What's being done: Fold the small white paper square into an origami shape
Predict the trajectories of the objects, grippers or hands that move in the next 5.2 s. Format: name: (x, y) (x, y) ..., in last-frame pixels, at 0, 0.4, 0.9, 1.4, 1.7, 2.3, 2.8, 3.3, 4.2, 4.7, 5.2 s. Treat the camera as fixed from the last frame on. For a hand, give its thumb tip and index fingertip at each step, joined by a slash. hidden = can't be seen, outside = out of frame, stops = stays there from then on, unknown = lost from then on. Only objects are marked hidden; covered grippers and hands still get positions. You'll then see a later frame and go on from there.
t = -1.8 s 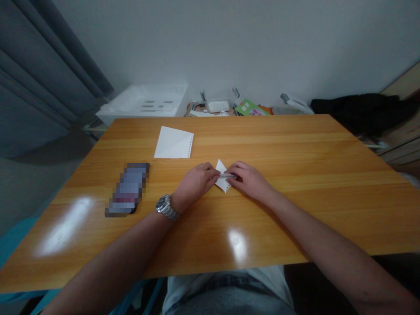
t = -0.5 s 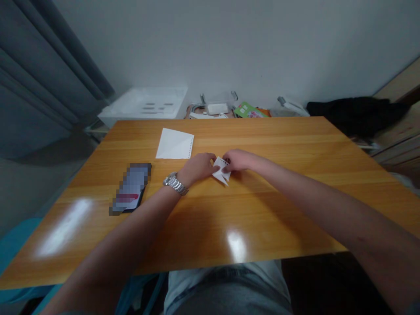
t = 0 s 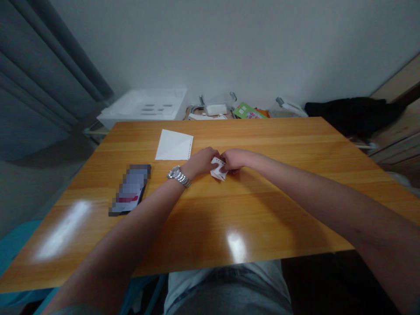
small folded white origami paper: (219, 169) (222, 171) (224, 170) (226, 175) (226, 176) (226, 174) (227, 175) (227, 176) (229, 182) (229, 186) (228, 187)
left hand: (217, 164)/(219, 160) (217, 168)/(216, 164) (219, 168)/(221, 167) (226, 166)/(222, 168) (225, 166)/(224, 169) (226, 170)/(226, 170) (226, 165)/(226, 171) (227, 170)/(226, 170) (226, 173)/(224, 175) (228, 176)/(227, 179) (227, 176)/(226, 179)
right hand: (223, 173)/(223, 171) (226, 176)/(228, 175) (229, 167)/(225, 166) (228, 166)/(227, 167) (229, 167)/(227, 167) (232, 168)/(228, 167) (232, 169)/(228, 168) (230, 173)/(229, 167) (233, 171)/(232, 172) (232, 174)/(231, 177) (234, 174)/(229, 177)

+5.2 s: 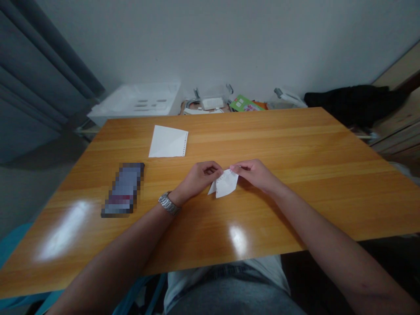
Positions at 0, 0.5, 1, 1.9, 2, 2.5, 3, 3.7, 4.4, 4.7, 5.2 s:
small folded white origami paper: (225, 183) (228, 172) (223, 175) (224, 172) (224, 173) (225, 175) stops
left hand: (224, 172)/(223, 175) (228, 179)/(226, 163) (216, 168)/(219, 166) (217, 161)/(218, 160) (217, 161)/(218, 159) (216, 162)/(216, 160) (217, 162)/(220, 161) (219, 161)/(220, 160) (222, 163)/(221, 163) (220, 162)/(220, 161) (221, 162)/(218, 162)
right hand: (230, 169)/(226, 173) (234, 160)/(232, 164) (229, 170)/(227, 169) (227, 172)/(224, 174) (227, 172)/(224, 174) (225, 174)/(223, 175) (225, 174)/(224, 180) stops

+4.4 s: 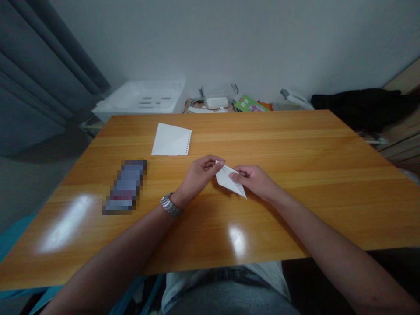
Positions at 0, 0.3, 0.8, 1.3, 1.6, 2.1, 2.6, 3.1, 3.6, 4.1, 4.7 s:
left hand: (226, 164)/(225, 163) (224, 163)/(224, 162) (225, 162)/(221, 162) (223, 161)/(222, 163) (221, 160)/(223, 162) (225, 162)/(223, 164) (222, 160)/(220, 163) (225, 167)/(225, 169) (228, 172)/(227, 173) stops

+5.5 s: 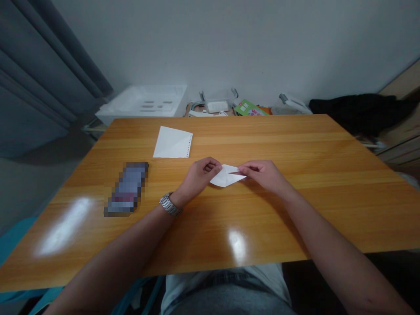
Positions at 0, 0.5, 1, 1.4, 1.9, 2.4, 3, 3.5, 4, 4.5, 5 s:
left hand: (223, 167)/(221, 169) (223, 168)/(221, 169) (228, 172)/(227, 171) (223, 165)/(220, 163) (224, 166)/(224, 167) (226, 167)/(225, 170) (224, 165)/(224, 169) (224, 166)/(225, 169) (228, 169)/(225, 165) (226, 175)/(223, 166) (222, 173)/(223, 168)
right hand: (239, 170)/(237, 173) (242, 163)/(238, 167) (232, 174)/(232, 180) (234, 172)/(235, 177) (233, 173)/(233, 179) (232, 174)/(230, 180) (233, 174)/(231, 180) (231, 178)/(227, 176) (234, 169)/(237, 168) (232, 171)/(234, 168) (232, 172)/(233, 166)

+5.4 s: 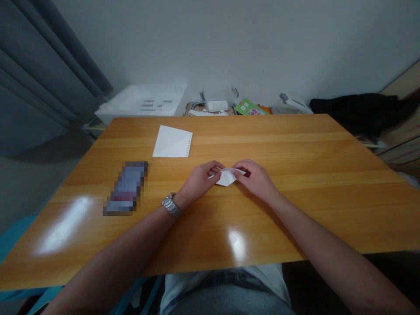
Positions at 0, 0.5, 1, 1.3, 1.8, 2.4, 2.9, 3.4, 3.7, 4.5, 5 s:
small folded white origami paper: (226, 177) (225, 178) (225, 182) (224, 182) (224, 182) (225, 181) (226, 176) (226, 179) (225, 179) (224, 185) (223, 184)
left hand: (222, 174)/(224, 170) (221, 174)/(224, 173) (222, 179)/(225, 176) (221, 183)/(225, 177) (222, 180)/(223, 174) (223, 180)/(223, 175) (225, 175)/(226, 169) (229, 176)/(227, 171) stops
right hand: (233, 171)/(232, 173) (231, 174)/(228, 174) (232, 177)/(228, 179) (229, 181)/(225, 178) (229, 180)/(226, 182) (232, 179)/(228, 176) (232, 175)/(229, 170) (232, 171)/(233, 170) (233, 170)/(233, 167) (234, 168)/(234, 171) (235, 168)/(234, 171)

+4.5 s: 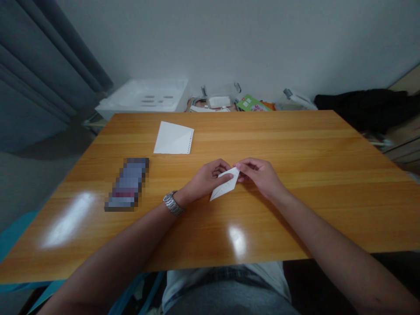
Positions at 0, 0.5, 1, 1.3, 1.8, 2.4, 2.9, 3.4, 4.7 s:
small folded white origami paper: (226, 182) (225, 181) (225, 185) (225, 187) (225, 187) (224, 189) (224, 190) (221, 187) (227, 168)
left hand: (234, 177)/(230, 172) (234, 174)/(228, 173) (234, 172)/(229, 175) (236, 174)/(231, 177) (234, 171)/(230, 176) (235, 174)/(232, 178) (235, 174)/(232, 178) (234, 172)/(231, 176) (227, 164)/(226, 166)

